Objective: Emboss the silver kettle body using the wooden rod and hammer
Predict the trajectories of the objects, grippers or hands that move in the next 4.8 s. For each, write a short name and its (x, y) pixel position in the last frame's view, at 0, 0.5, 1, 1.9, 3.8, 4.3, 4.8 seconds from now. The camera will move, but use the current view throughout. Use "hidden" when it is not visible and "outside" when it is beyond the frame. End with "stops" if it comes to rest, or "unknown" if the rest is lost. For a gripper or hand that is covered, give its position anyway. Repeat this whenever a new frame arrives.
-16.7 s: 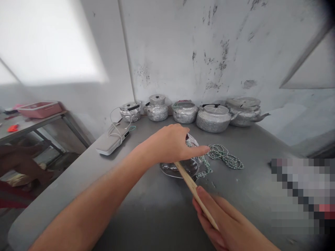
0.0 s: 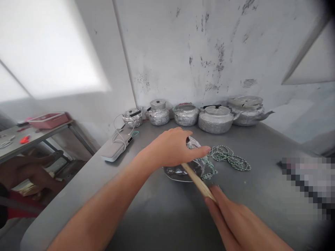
wooden rod: (203, 189) (200, 190) (200, 190) (205, 188) hidden (208, 200) (208, 199)

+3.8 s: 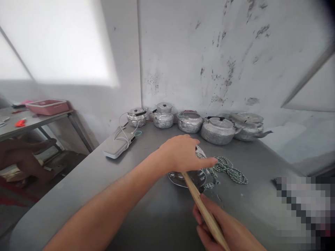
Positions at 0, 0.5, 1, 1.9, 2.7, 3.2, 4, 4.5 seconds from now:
wooden rod: hidden (209, 209) (209, 208) (209, 205) (209, 207) (209, 207) (208, 206) (202, 208)

